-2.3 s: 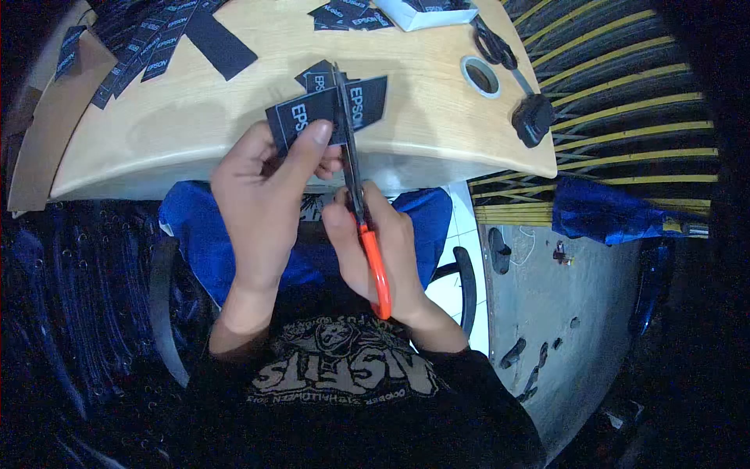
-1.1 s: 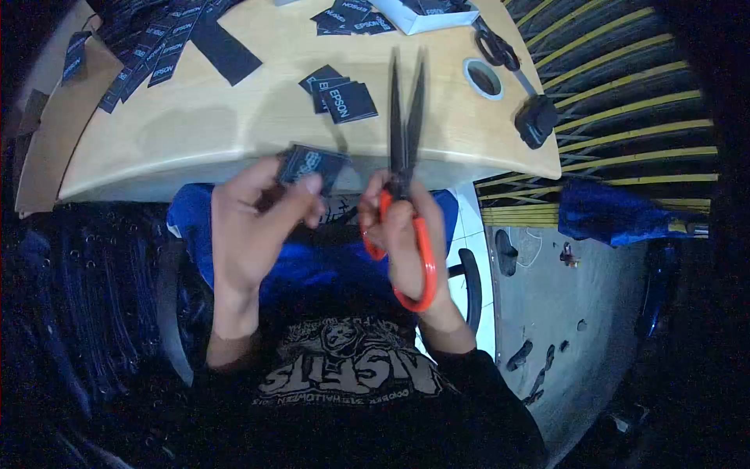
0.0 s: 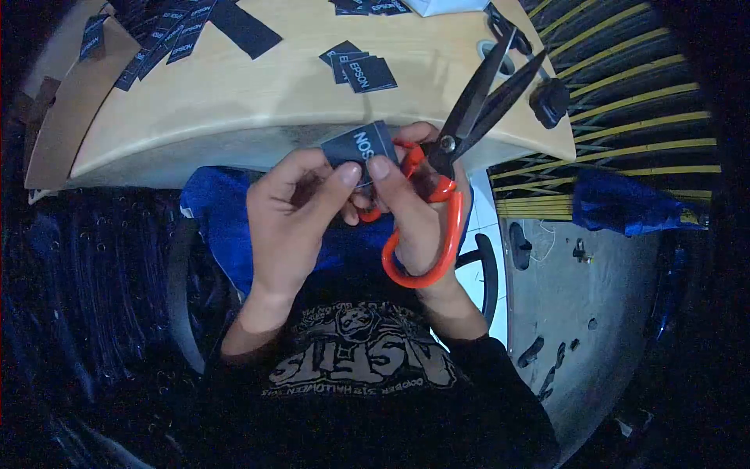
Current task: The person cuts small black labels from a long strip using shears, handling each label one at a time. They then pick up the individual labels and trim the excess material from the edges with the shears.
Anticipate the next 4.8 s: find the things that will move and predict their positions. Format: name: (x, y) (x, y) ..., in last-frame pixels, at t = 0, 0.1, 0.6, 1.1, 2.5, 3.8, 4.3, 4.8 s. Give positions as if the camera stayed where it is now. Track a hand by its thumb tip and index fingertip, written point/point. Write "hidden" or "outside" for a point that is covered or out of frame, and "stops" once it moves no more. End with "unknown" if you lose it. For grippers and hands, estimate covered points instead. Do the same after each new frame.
orange-handled shears: (445, 147) (450, 148) (415, 181) (388, 249) (387, 247) (390, 240) (385, 231) (371, 223)
small black EPSON label: (360, 152) (352, 156) (335, 138) (339, 129) (338, 131) (344, 137) (341, 132) (328, 135)
left hand: (350, 173)/(350, 167) (340, 171)/(341, 164) (336, 155)/(336, 151) (345, 145)/(336, 142) (347, 157)/(337, 147) (356, 163)/(351, 150) (351, 147)/(350, 145) (336, 147)/(338, 146)
right hand: (372, 168)/(394, 133) (376, 169)/(400, 137) (367, 207)/(391, 168) (337, 276)/(361, 236) (338, 255)/(366, 229) (337, 256)/(369, 225) (345, 233)/(368, 225) (334, 231)/(359, 217)

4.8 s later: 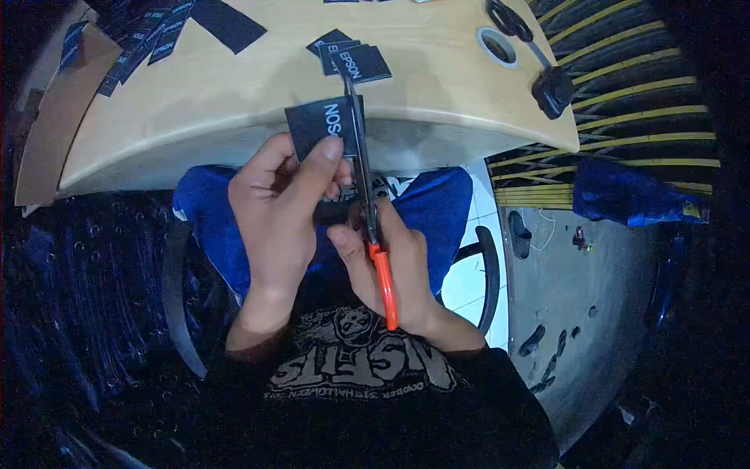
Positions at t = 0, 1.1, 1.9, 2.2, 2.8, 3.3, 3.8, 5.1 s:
orange-handled shears: (370, 223) (364, 222) (398, 232) (403, 224) (403, 239) (511, 225) (512, 201) (462, 186)
small black EPSON label: (321, 129) (307, 167) outside outside stops
small black EPSON label: (363, 63) (363, 63) (363, 63) (368, 66) (381, 134) (433, 244) (417, 219) (354, 167)
left hand: (330, 143)/(332, 141) (313, 177)/(316, 181) outside (359, 93)/(347, 47) (343, 144)/(372, 122) (369, 232)/(380, 260) unknown
right hand: (331, 233)/(357, 216) (342, 234)/(359, 232) (386, 241)/(387, 247) (389, 237)/(394, 242) (384, 253)/(391, 252) (475, 250)/(470, 240) (450, 210)/(443, 208) (412, 192)/(405, 202)

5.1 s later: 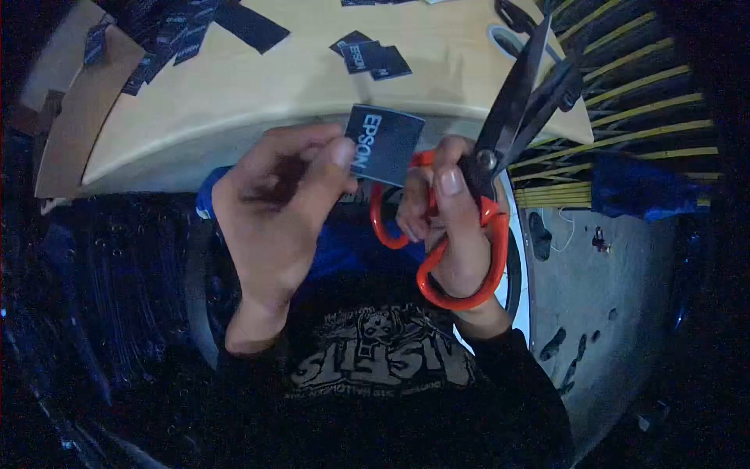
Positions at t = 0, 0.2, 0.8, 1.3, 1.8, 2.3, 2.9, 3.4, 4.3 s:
orange-handled shears: (484, 162) (496, 172) (486, 196) (478, 197) (529, 123) (542, 116) (533, 107) (531, 118) (545, 118)
small black EPSON label: (383, 144) (353, 9) outside hidden hidden hidden hidden hidden hidden
small black EPSON label: (363, 56) (363, 56) (363, 56) (387, 81) (423, 122) (412, 129) (432, 100) (411, 106) (402, 110)
left hand: (344, 148)/(338, 127) (326, 7)/(324, 6) (371, 45)/(366, 19) (360, 53)/(373, 25) (428, 140)/(439, 105) (422, 160)/(406, 30) (374, 85)/(336, 17) (404, 102)/(400, 102) (416, 127)/(413, 114)
right hand: (438, 167)/(431, 179) (468, 176)/(460, 186) (466, 194)/(463, 195) (452, 200)/(451, 199) (456, 149)/(472, 109) (463, 136)/(486, 95) (445, 126)/(468, 91) (440, 132)/(474, 92) (454, 126)/(487, 86)

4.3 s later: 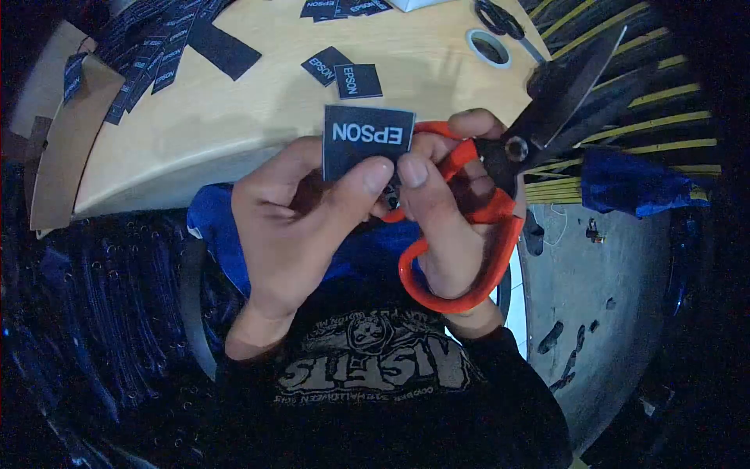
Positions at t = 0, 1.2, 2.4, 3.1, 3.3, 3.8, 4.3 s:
orange-handled shears: (513, 150) (395, 253) (398, 253) (391, 252) (396, 248) (407, 253) (408, 251)
small black EPSON label: (367, 145) (312, 110) (315, 111) (293, 107) (294, 109) (335, 128) (329, 123)
left hand: (377, 169)/(375, 152) (327, 133)/(331, 134) (339, 138)/(336, 132) (318, 134)/(320, 125) (314, 138)/(320, 128) (352, 149)/(356, 144) (348, 138)/(350, 139)
right hand: (414, 167)/(452, 118) (336, 287)/(353, 224) (330, 266)/(362, 221) (328, 257)/(358, 229) (332, 277)/(367, 219) (338, 279)/(365, 206) (353, 255)/(366, 189)

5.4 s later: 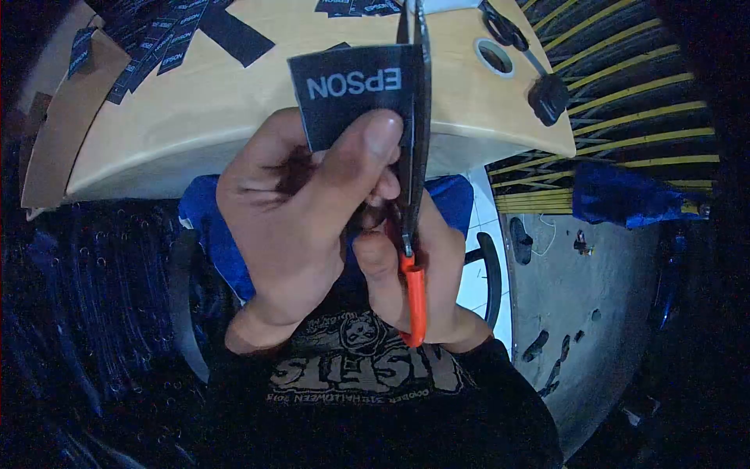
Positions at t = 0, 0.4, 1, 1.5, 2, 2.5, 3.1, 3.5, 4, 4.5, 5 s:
orange-handled shears: (408, 240) (420, 231) (437, 222) (433, 229) (438, 230) (471, 176) (485, 158) (489, 166) (504, 119) (440, 239) (507, 178)
small black EPSON label: (352, 96) (341, 96) (300, 13) (322, 0) stops
small black EPSON label: hidden hidden (371, 78) (371, 78) (372, 79) (409, 150) (404, 175) (395, 173) (391, 187) (346, 157) (362, 175)
left hand: (370, 118)/(373, 115) (359, 118)/(360, 107) (298, 27)/(290, 29) outside (374, 128)/(364, 86) (380, 171)/(405, 149) (382, 165)/(382, 151) (381, 159)/(375, 152) (392, 192)/(382, 164) (361, 176)/(352, 138) (389, 192)/(381, 151)
right hand: (340, 244)/(375, 199) (346, 253)/(383, 204) (403, 240)/(413, 218) (408, 248)/(425, 227) (414, 243)/(428, 228) (437, 175)/(436, 167) (416, 191)/(432, 153) (416, 200)/(432, 161) (434, 141)/(443, 109) (385, 254)/(408, 213) (409, 212)/(440, 158)

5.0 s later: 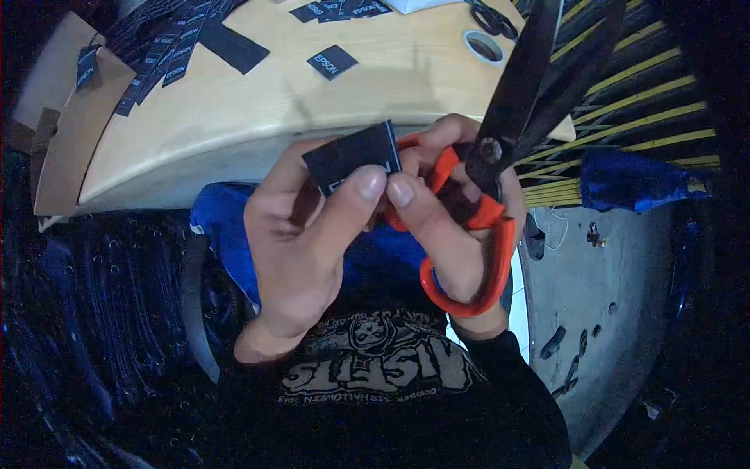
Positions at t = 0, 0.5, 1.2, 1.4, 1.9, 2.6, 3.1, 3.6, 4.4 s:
orange-handled shears: (490, 151) (431, 251) (424, 273) (428, 275) (427, 271) (424, 269) (420, 265) (421, 262) (413, 263)
small black EPSON label: (353, 162) (343, 128) (349, 144) (357, 150) (361, 148) (350, 139) (341, 133) (336, 128) (329, 132)
left hand: (371, 170)/(364, 135) (359, 146)/(352, 123) (362, 168)/(349, 115) (374, 178)/(357, 120) (368, 172)/(359, 115) (360, 166)/(345, 112) (355, 160)/(338, 103) (349, 151)/(341, 97) (328, 144)/(327, 104)
right hand: (396, 191)/(423, 138) (366, 292)/(392, 226) (354, 316)/(385, 231) (356, 315)/(387, 232) (362, 293)/(392, 236) (355, 314)/(387, 231) (353, 292)/(385, 237) (355, 275)/(387, 235) (349, 272)/(386, 241)

